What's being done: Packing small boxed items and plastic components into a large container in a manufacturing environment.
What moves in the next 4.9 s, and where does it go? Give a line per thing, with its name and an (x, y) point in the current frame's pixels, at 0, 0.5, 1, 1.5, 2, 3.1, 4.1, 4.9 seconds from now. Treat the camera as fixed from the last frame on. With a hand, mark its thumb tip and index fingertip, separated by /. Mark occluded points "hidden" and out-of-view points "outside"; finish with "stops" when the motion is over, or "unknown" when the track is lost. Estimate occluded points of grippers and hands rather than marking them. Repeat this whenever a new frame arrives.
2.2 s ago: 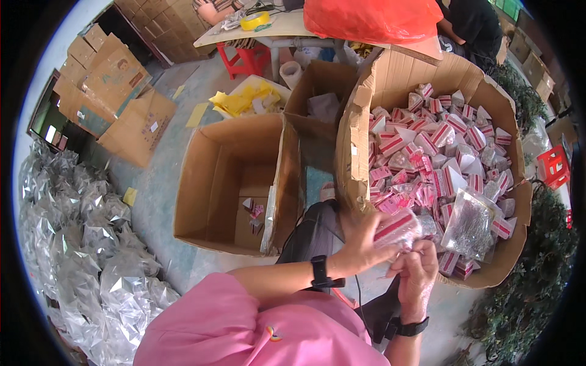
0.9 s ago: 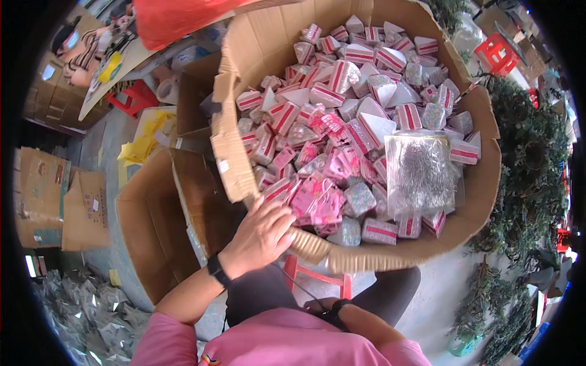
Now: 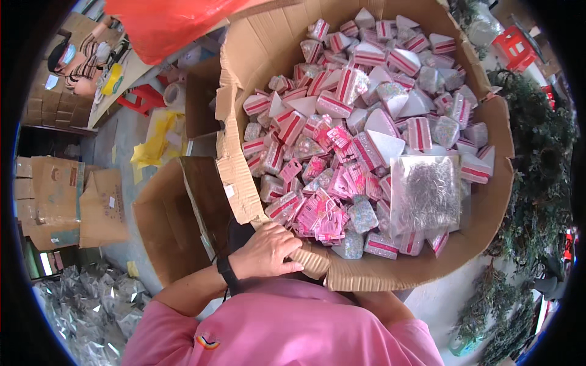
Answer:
pink paper hang tag with string: hidden hidden hidden (320, 189) (301, 211) (312, 219) (319, 220) (318, 219)
left hand: (300, 268)/(296, 246) (338, 215)/(343, 204) (326, 193)/(329, 189) (322, 184)/(324, 184) (308, 200)/(315, 189) (310, 210)/(318, 197) (313, 214)/(320, 205) (310, 211)/(316, 204)
right hand: (314, 282)/(309, 277) (358, 278)/(356, 272) (367, 294)/(366, 288) (372, 285)/(374, 280) (415, 208)/(415, 204) (458, 179)/(458, 178) (455, 183)/(454, 182) (460, 184)/(455, 187)

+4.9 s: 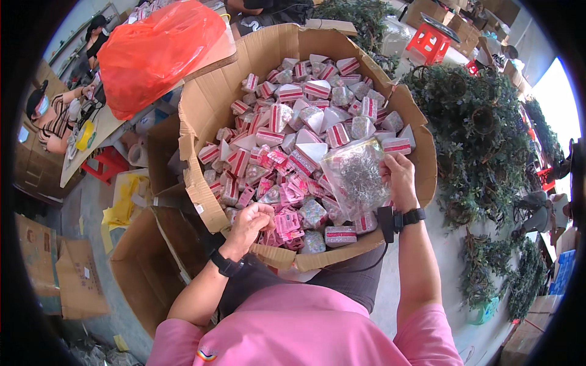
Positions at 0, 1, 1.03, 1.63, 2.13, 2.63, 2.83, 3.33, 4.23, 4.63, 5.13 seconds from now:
pink paper hang tag with string: (277, 222) (280, 221) (279, 221) (278, 221) (278, 224) (272, 218) (275, 219) (282, 216) (275, 203) (274, 200) (284, 190)
left hand: (268, 216)/(272, 211) (269, 213)/(273, 205) (270, 213)/(273, 205) (268, 215)/(272, 209) (268, 213)/(272, 207) (263, 210)/(268, 193) (268, 211)/(273, 192) (272, 218)/(281, 196) (288, 214)/(271, 184) (275, 213)/(282, 195) (288, 224)/(291, 209)
right hand: (386, 158)/(383, 162) (377, 160)/(378, 159) (376, 159)/(377, 159) (379, 158)/(372, 150) (379, 162)/(381, 155) (368, 171)/(366, 173) (316, 200)/(315, 201) (291, 207)/(290, 206) (295, 182)/(295, 186) (306, 167)/(305, 172) (316, 154)/(317, 160)

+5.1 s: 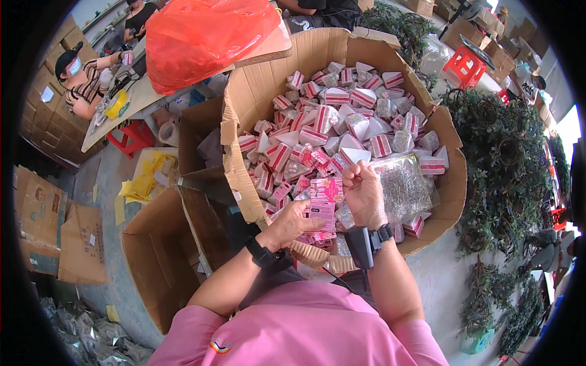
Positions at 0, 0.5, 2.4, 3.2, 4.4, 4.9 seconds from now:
pink and white cake slice ornament: (345, 216) (345, 216) (345, 216) (345, 216) (345, 216) (335, 208)
pink paper hang tag with string: (326, 190) (326, 193) (319, 222) (312, 219) (385, 272) hidden
left hand: (326, 224)/(330, 210) (324, 223)/(330, 215) (316, 223)/(312, 219) (310, 225)/(308, 233) (341, 223)/(352, 212) (331, 219)/(323, 197)
right hand: (362, 160)/(362, 166) (359, 161)/(359, 168) (322, 216)/(322, 222) (313, 233)/(314, 230) (386, 242)/(382, 240) (363, 241)/(359, 236)

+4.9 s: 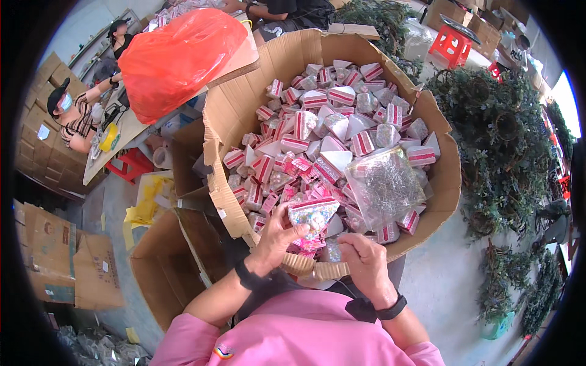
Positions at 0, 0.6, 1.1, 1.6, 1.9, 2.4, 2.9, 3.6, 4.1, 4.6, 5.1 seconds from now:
pink and white cake slice ornament: (313, 215) (311, 221) (311, 219) (310, 218) (308, 217) (315, 224) (178, 226) hidden hidden hidden hidden
pink paper hang tag with string: hidden hidden hidden hidden hidden hidden hidden hidden (315, 225) (301, 221) (310, 224)
left hand: (309, 226)/(303, 205) (311, 238)/(298, 212) (315, 238)/(295, 210) (319, 238)/(292, 210) (318, 240)/(292, 211) (319, 245)/(296, 216) (181, 240)/(173, 221) (282, 241)/(287, 228) (301, 239)/(310, 228) (300, 238)/(298, 211) (304, 236)/(305, 217)
right hand: (345, 246)/(341, 241) (332, 247)/(329, 242) (332, 246)/(329, 239) (331, 246)/(331, 242) (330, 245)/(332, 243) (329, 240)/(333, 231) (360, 206)/(355, 209) (392, 193)/(394, 184) (398, 180)/(406, 182) (403, 176)/(403, 180) (397, 179)/(396, 177)

